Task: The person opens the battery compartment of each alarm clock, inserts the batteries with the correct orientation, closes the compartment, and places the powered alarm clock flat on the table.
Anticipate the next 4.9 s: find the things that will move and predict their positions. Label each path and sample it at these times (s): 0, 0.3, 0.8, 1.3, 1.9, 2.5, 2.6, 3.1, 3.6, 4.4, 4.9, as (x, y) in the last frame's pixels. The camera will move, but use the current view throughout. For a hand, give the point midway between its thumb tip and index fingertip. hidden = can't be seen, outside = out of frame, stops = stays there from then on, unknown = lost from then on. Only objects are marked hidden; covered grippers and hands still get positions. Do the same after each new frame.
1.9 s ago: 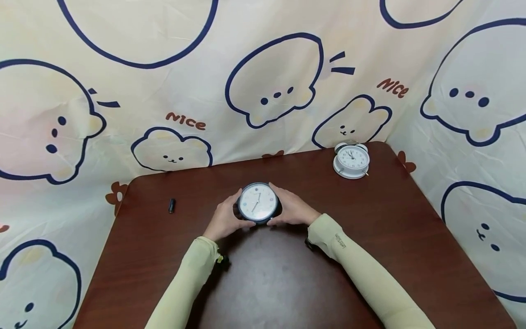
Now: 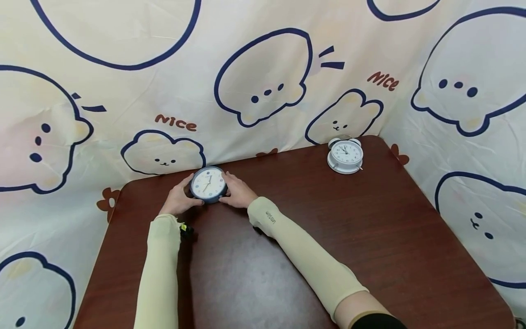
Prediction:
white twin-bell alarm clock: (345, 154) (345, 154) (345, 154) (345, 154) (345, 154) (345, 154) (345, 154) (342, 154) (340, 154) (292, 173) (279, 180)
left hand: (193, 187) (191, 189) (191, 190) (192, 188) (231, 172) (283, 173) (289, 174) unknown
right hand: (215, 185) (213, 187) (213, 189) (213, 188) (241, 167) (326, 142) (335, 142) (342, 149) (342, 150) (293, 171) (281, 179)

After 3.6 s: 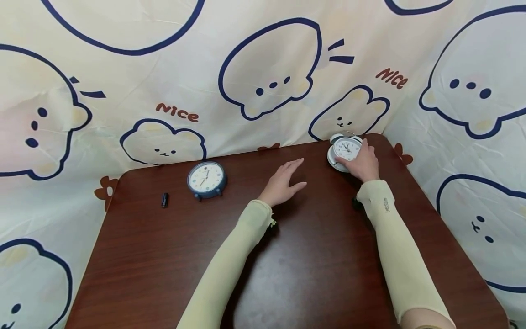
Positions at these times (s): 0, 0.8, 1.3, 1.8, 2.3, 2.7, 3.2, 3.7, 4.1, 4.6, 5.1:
white twin-bell alarm clock: (345, 152) (296, 170) (282, 176) (268, 195) stops
left hand: (300, 171) (278, 168) (265, 174) (248, 186) (248, 189) (249, 191) (253, 195) stops
right hand: (346, 147) (296, 167) (284, 176) (278, 182) (278, 184) (279, 182) (280, 181) (280, 180) (275, 188) (274, 189) (269, 193)

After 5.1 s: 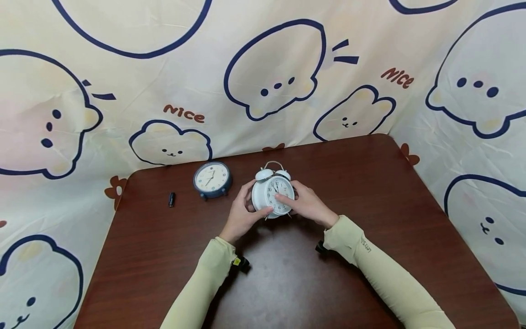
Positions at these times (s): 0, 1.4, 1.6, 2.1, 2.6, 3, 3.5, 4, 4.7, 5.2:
right hand: (273, 192) (273, 192) (273, 192) (272, 188) (273, 187) (271, 190) (279, 185) (280, 183) stops

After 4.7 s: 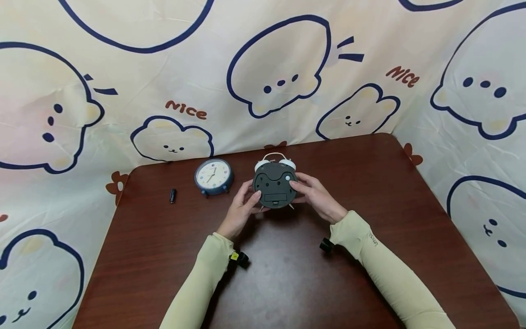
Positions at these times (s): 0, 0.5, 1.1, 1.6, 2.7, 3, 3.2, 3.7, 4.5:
right hand: (282, 179) (282, 178) (283, 179) (268, 196) (269, 195) (269, 196) (271, 198) stops

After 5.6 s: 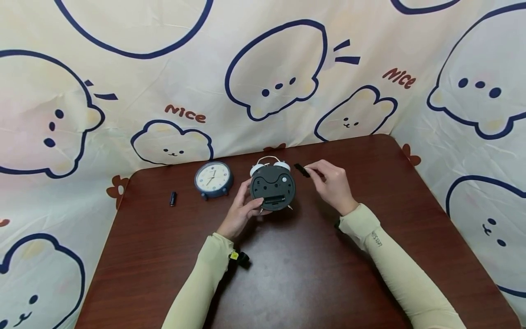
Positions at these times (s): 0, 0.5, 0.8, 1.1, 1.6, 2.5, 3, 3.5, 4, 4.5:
black battery compartment cover: (302, 170) (307, 176) (309, 183) (311, 182) (312, 187) hidden hidden hidden hidden hidden
left hand: (255, 187) (256, 189) (254, 189) (255, 189) (254, 189) (254, 188) (255, 188) (248, 189) (183, 165) (167, 191)
right hand: (300, 170) (304, 173) (306, 179) (307, 179) (309, 180) (283, 175) (277, 183) (279, 184) stops

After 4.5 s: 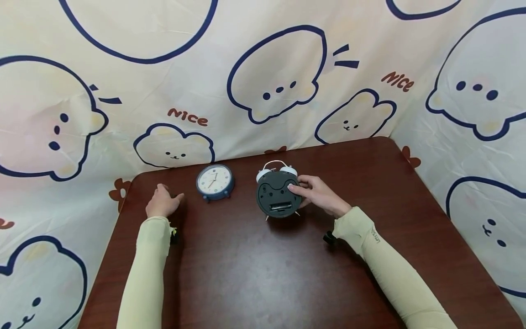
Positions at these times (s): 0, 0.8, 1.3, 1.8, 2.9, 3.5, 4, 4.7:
blue and black AA battery: hidden (181, 187) (224, 175) (239, 184) (243, 186) (254, 194) (262, 200) (266, 204)
left hand: (169, 193) (174, 188) (221, 175) (238, 184) (242, 186) (254, 195) (261, 202) (264, 206)

